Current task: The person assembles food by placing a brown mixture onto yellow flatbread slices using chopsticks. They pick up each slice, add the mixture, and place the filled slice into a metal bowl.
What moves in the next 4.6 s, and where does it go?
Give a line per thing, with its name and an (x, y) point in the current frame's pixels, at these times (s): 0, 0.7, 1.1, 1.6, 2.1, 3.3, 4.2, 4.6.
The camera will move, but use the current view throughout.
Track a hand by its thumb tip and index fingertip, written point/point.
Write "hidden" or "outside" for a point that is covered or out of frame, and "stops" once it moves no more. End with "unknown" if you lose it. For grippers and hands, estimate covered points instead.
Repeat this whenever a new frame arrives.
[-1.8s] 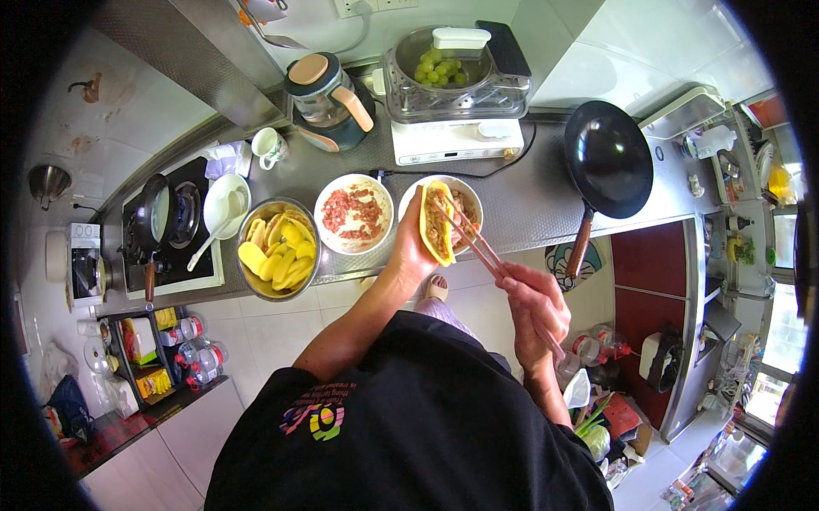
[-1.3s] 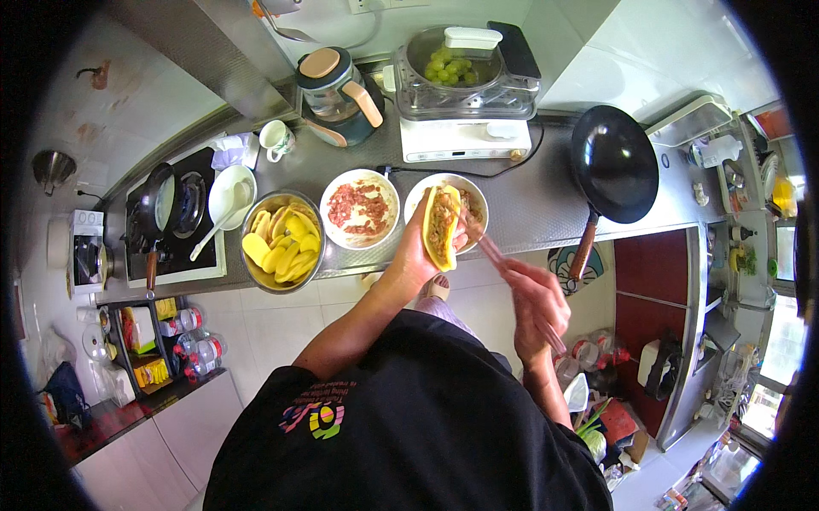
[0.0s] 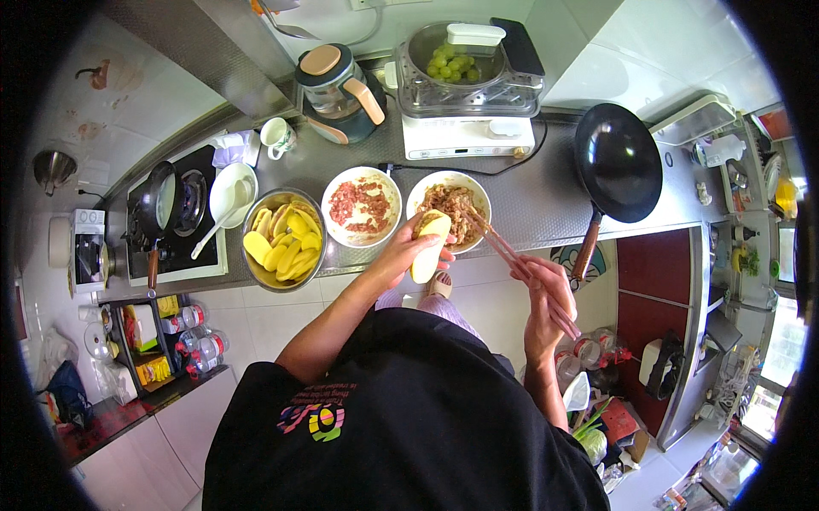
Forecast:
pair of pink chopsticks: (522, 271) (514, 262) (513, 267) (513, 258) (514, 251) (513, 243) (514, 225) (513, 234)
yellow slit slice: (430, 245) (429, 235) (439, 224) (440, 218) (441, 219) (417, 238) (419, 230) (419, 230)
left hand: (438, 237)/(441, 217) (437, 253)/(436, 224) (441, 247)/(440, 218) (439, 240)/(437, 206) (448, 238)/(441, 208) (421, 241)/(435, 218) (429, 230)/(437, 209) (426, 226)/(439, 202)
right hand: (537, 276)/(528, 266) (530, 262)/(517, 245) (520, 268)/(512, 252) (529, 262)/(517, 247) (547, 253)/(533, 239) (549, 247)/(536, 232) (548, 229)/(521, 224) (555, 242)/(532, 239)

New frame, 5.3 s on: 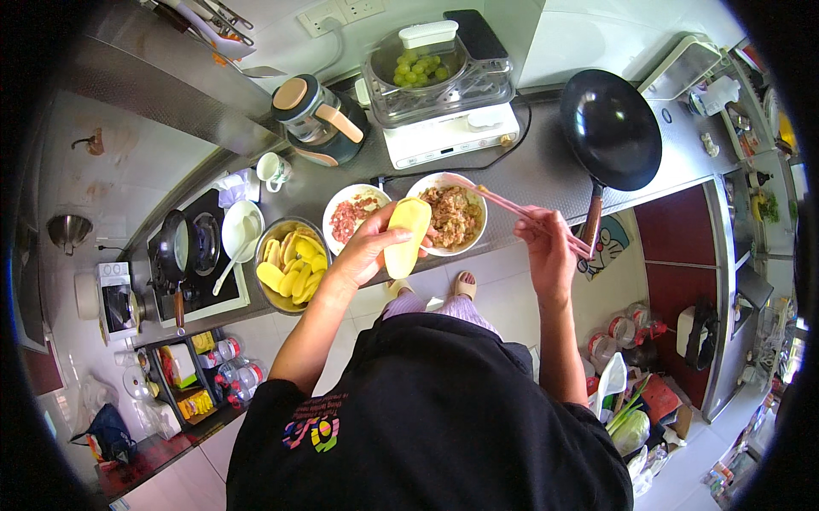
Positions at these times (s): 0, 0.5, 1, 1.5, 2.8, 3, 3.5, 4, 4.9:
pair of pink chopsticks: (522, 213) (473, 240) (470, 235) (464, 228) (518, 259) (514, 260) (513, 259) (535, 234) (500, 212)
yellow slit slice: (406, 236) (423, 242) (400, 244) (380, 249) (439, 213) (441, 213) (440, 214) (439, 209) (290, 255)
left hand: (409, 234)/(421, 208) (422, 263)/(429, 227) (402, 263)/(406, 234) (403, 262)/(398, 240) (452, 222)/(426, 198) (455, 223)/(428, 198) (455, 220)/(425, 197) (453, 218)/(425, 195) (304, 255)/(298, 256)
right hand: (559, 216)/(532, 214) (438, 249)/(438, 221) (442, 248)/(446, 232) (444, 229)/(440, 219) (541, 267)/(524, 247) (529, 269)/(519, 257) (534, 273)/(521, 255) (562, 234)/(545, 220) (509, 196)/(500, 195)

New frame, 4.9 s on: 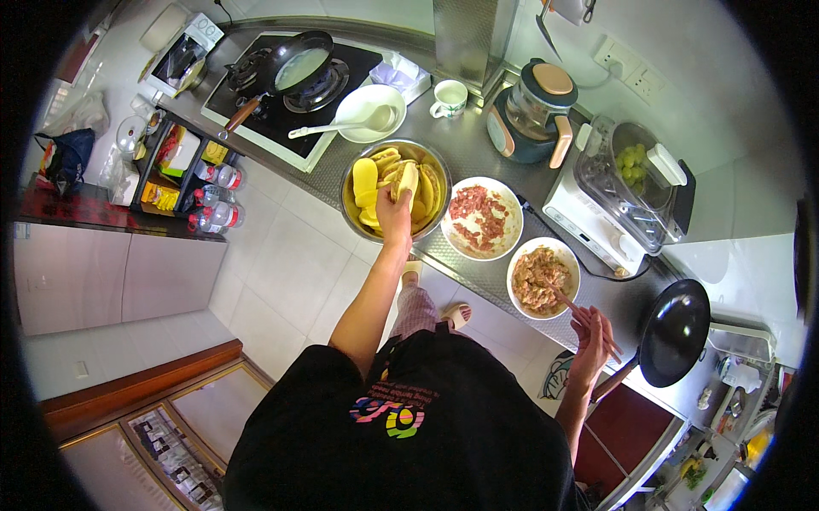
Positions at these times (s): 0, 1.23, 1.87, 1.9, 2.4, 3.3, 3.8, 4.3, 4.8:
pair of pink chopsticks: (582, 319) (569, 324) (564, 314) (564, 314) (566, 316) (567, 305) (564, 319) (575, 331) (563, 320)
yellow slit slice: (365, 179) (365, 179) (365, 179) (365, 179) (365, 179) (372, 167) (373, 188) (391, 209) (374, 203)
left hand: (408, 189)/(399, 183) (414, 224)/(421, 200) (417, 233)/(422, 216) (417, 233)/(422, 216) (405, 234)/(409, 238) (367, 177)/(379, 156) (371, 194)/(371, 181) (406, 205)/(409, 197) (394, 202)/(397, 183)
right hand: (600, 318)/(591, 308) (583, 321)/(577, 312) (577, 311)/(570, 303) (577, 310)/(570, 303) (575, 308)/(568, 301) (582, 302)/(574, 292) (579, 317)/(575, 308) (577, 326)/(580, 320) (576, 317)/(576, 304)

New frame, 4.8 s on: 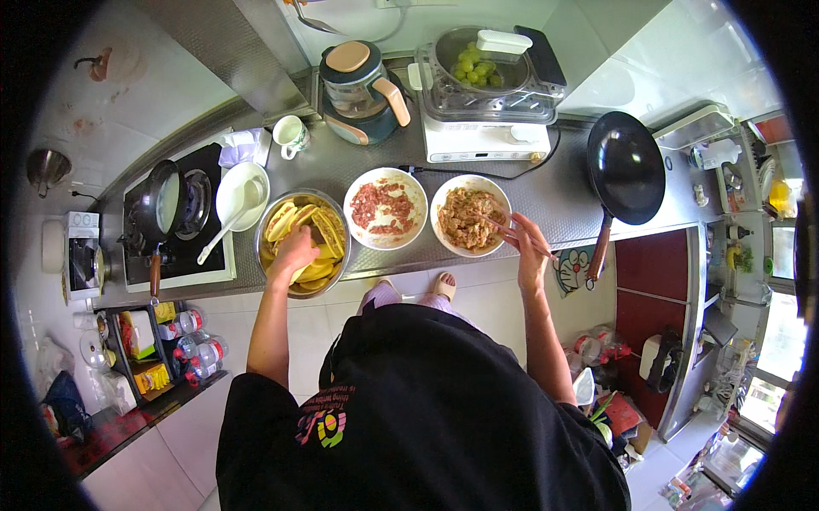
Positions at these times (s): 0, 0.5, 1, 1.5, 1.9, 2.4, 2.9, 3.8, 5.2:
pair of pink chopsticks: (514, 235) (518, 230) (520, 227) (531, 233) (536, 234) (509, 256) (502, 286) (512, 227) (507, 225)
yellow slit slice: (298, 262) (290, 261) (413, 259) (416, 243) (444, 221) (469, 211) (454, 193) (419, 219) (424, 224)
left hand: (313, 249)/(305, 231) (286, 243)/(300, 233) (396, 242)/(422, 233) (422, 237)/(423, 225) (447, 229)/(442, 198) (453, 206)/(462, 183) (438, 196)/(446, 172) (404, 224)/(410, 194) (409, 228)/(416, 198)
right hand: (522, 225)/(516, 214) (528, 220)/(519, 217) (531, 219)/(521, 219) (542, 232)/(535, 229) (552, 233)/(539, 228) (500, 262)/(502, 250) (493, 303)/(490, 289) (503, 221)/(501, 215) (499, 219)/(498, 210)

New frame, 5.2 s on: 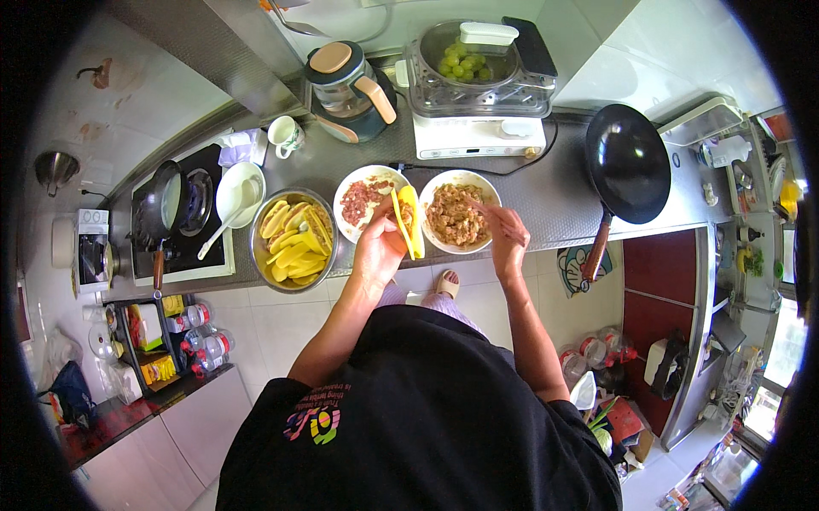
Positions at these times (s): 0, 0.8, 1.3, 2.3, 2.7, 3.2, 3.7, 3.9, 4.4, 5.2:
pair of pink chopsticks: (498, 222) (506, 232) (487, 254) (475, 261) (519, 241) (490, 228) (490, 219) (492, 218) (530, 252) (549, 291)
yellow slit slice: (408, 221) (429, 211) (441, 218) (439, 220) (408, 225) (405, 237) (404, 239) (405, 240) (454, 225) (487, 239)
left hand: (393, 226)/(401, 196) (411, 217)/(422, 189) (427, 214)/(434, 190) (426, 215)/(430, 191) (396, 226)/(403, 198) (388, 233)/(396, 209) (389, 237)/(397, 213) (389, 237)/(399, 213) (439, 223)/(450, 195) (471, 234)/(483, 207)
right hand: (490, 216)/(489, 208) (535, 236)/(519, 222) (482, 264)/(478, 248) (470, 275)/(464, 269) (514, 232)/(506, 221) (482, 224)/(480, 216) (495, 217)/(490, 208) (500, 217)/(493, 205) (549, 257)/(541, 241) (542, 301)/(542, 292)

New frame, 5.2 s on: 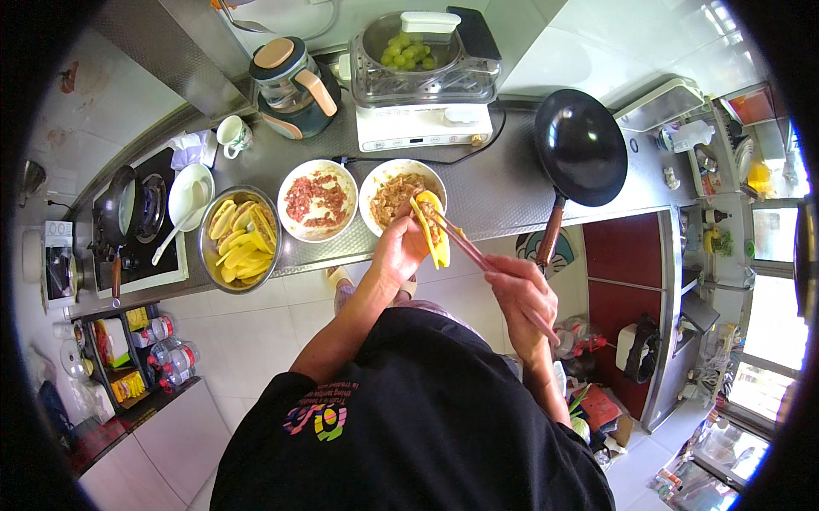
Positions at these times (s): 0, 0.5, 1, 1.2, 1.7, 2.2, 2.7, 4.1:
pair of pink chopsticks: (495, 272) (483, 232) (467, 209) (466, 210) (479, 209) (482, 232) (475, 240) (466, 201)
yellow slit slice: (431, 227) (375, 237) (371, 239) (372, 239) (377, 232) (389, 204) (390, 199) (363, 219)
left hand: (414, 222)/(426, 194) (361, 234)/(367, 210) (356, 238)/(362, 212) (356, 237)/(362, 213) (360, 232)/(366, 209) (371, 206)/(378, 181) (372, 205)/(379, 176) (346, 225)/(353, 197)
right hand: (489, 284)/(486, 274) (479, 226)/(472, 217) (470, 202)/(464, 194) (467, 204)/(460, 197) (489, 203)/(480, 193) (506, 228)/(491, 216) (493, 240)/(480, 228) (454, 193)/(448, 186)

